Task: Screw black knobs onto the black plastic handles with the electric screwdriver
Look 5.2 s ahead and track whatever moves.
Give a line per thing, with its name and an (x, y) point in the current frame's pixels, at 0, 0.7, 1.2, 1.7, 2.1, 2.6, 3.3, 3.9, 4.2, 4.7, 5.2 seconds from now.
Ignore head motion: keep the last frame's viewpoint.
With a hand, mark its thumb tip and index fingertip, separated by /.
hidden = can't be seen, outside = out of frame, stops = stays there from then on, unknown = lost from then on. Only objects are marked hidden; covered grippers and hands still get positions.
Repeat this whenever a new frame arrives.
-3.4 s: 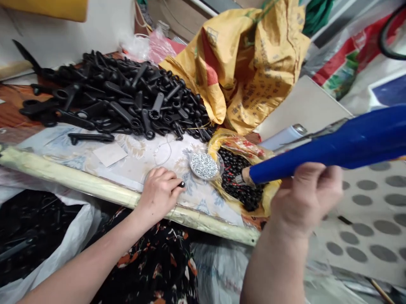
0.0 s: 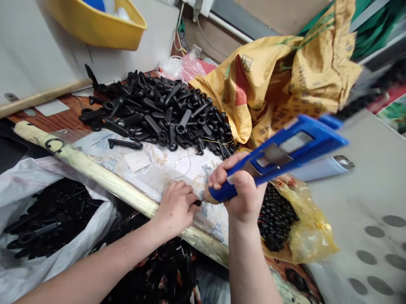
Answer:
blue electric screwdriver: (270, 159) hidden hidden (325, 196) stops
black plastic handle: (192, 202) (106, 222) hidden hidden hidden hidden hidden hidden hidden hidden hidden
black plastic handle: (185, 120) (185, 120) (177, 125) (184, 164) (200, 204) (202, 209) (200, 213) stops
small black knob: (199, 203) (121, 213) hidden hidden hidden hidden hidden hidden hidden hidden hidden
small black knob: hidden hidden hidden hidden hidden hidden (228, 227) (208, 213) stops
left hand: (197, 202)/(197, 207) (130, 210)/(132, 210) (68, 231)/(75, 214) (85, 200)/(89, 198) (190, 202)/(199, 196) (200, 208)/(204, 212) (202, 211)/(206, 216) (204, 210)/(207, 217) (201, 210)/(204, 217) (200, 211)/(204, 216) (206, 216)/(210, 205)

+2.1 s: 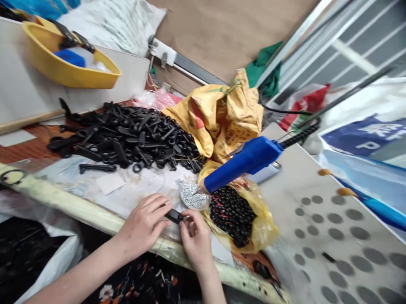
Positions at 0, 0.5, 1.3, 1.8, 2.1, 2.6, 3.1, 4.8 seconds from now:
black plastic handle: (173, 216) (178, 222) (175, 225) (175, 225) (173, 224) (174, 224) (173, 226) hidden
small black knob: hidden hidden (198, 234) (182, 225) (180, 224) (180, 224) (180, 224) hidden
left hand: (164, 216)/(172, 209) (176, 222)/(179, 225) (178, 224)/(181, 229) (178, 223)/(182, 229) (176, 224)/(179, 230) (176, 225)/(180, 229) (182, 229)/(185, 218) unknown
right hand: (184, 223)/(180, 217) (224, 203)/(225, 206) (201, 236)/(200, 233) (185, 226)/(183, 224) (185, 227)/(178, 223) (186, 226)/(180, 231) (193, 202)/(192, 203) unknown

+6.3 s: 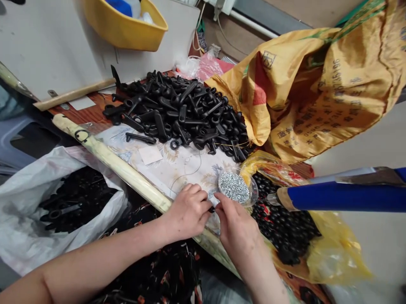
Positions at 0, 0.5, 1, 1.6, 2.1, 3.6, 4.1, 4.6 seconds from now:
blue electric screwdriver: (352, 196) (352, 196) (353, 209) (355, 230) (335, 229) (309, 177) (373, 245) outside
left hand: (209, 209)/(208, 213) (208, 208)/(206, 212) (208, 208)/(205, 214) (210, 210)/(205, 215) (209, 210)/(204, 215) (210, 209)/(209, 213) (211, 211)/(207, 212) (208, 209)/(214, 199)

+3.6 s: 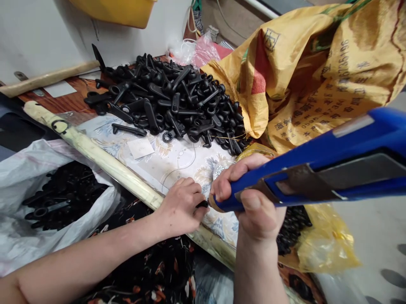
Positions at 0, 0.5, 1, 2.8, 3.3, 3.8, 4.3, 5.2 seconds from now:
blue electric screwdriver: (311, 171) (403, 261) hidden hidden hidden hidden hidden hidden
left hand: (203, 204)/(202, 208) (204, 205)/(200, 207) (201, 204)/(208, 194) (66, 183)/(69, 186) (81, 187)/(82, 189) (87, 186)/(85, 188) (112, 174)/(119, 178) (161, 173)/(167, 176)
right hand: (242, 189)/(238, 179) outside/(350, 213) unknown

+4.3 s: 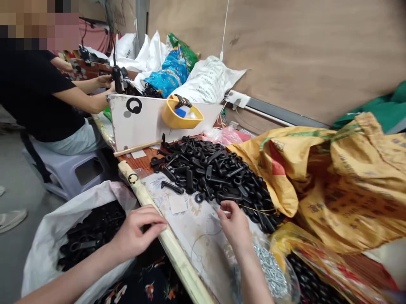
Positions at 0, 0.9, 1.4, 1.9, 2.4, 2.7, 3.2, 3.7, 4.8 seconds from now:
black plastic handle: hidden (216, 194) (235, 284) (229, 280) (229, 288) (230, 291) (233, 294) (231, 292) (230, 286)
small black knob: hidden hidden hidden hidden hidden outside (242, 299) (239, 293) (238, 289)
left hand: (165, 223)/(168, 228) (195, 233)/(200, 238) (229, 274)/(233, 280) (229, 280)/(237, 290) (235, 294)/(241, 296) (236, 295)/(243, 302) (238, 294)/outside (234, 292)/outside (243, 298)/(235, 296)
right hand: (219, 208)/(221, 204) (212, 197)/(213, 200) outside outside outside outside outside/(242, 295) (246, 299)/outside (260, 252)/(255, 252)

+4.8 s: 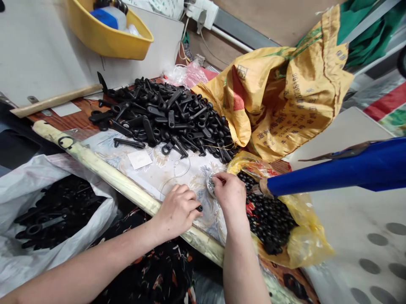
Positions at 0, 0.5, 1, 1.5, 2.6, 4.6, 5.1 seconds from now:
blue electric screwdriver: (339, 171) (339, 171) (339, 171) (333, 186) (292, 209) hidden (364, 211)
black plastic handle: (194, 208) (195, 208) (195, 207) (194, 207) (195, 208) (67, 194) hidden
small black knob: (200, 208) (201, 208) (199, 207) (200, 207) (201, 209) (81, 185) hidden
left hand: (203, 212)/(197, 213) (201, 208)/(197, 212) (199, 207)/(195, 213) (201, 210)/(196, 214) (203, 211)/(196, 214) (77, 187)/(86, 186) (75, 215)/(69, 215)
right hand: (216, 179)/(213, 180) (208, 202)/(206, 204) (208, 207)/(200, 211) (303, 176)/(297, 181) (272, 204)/(254, 194) unknown

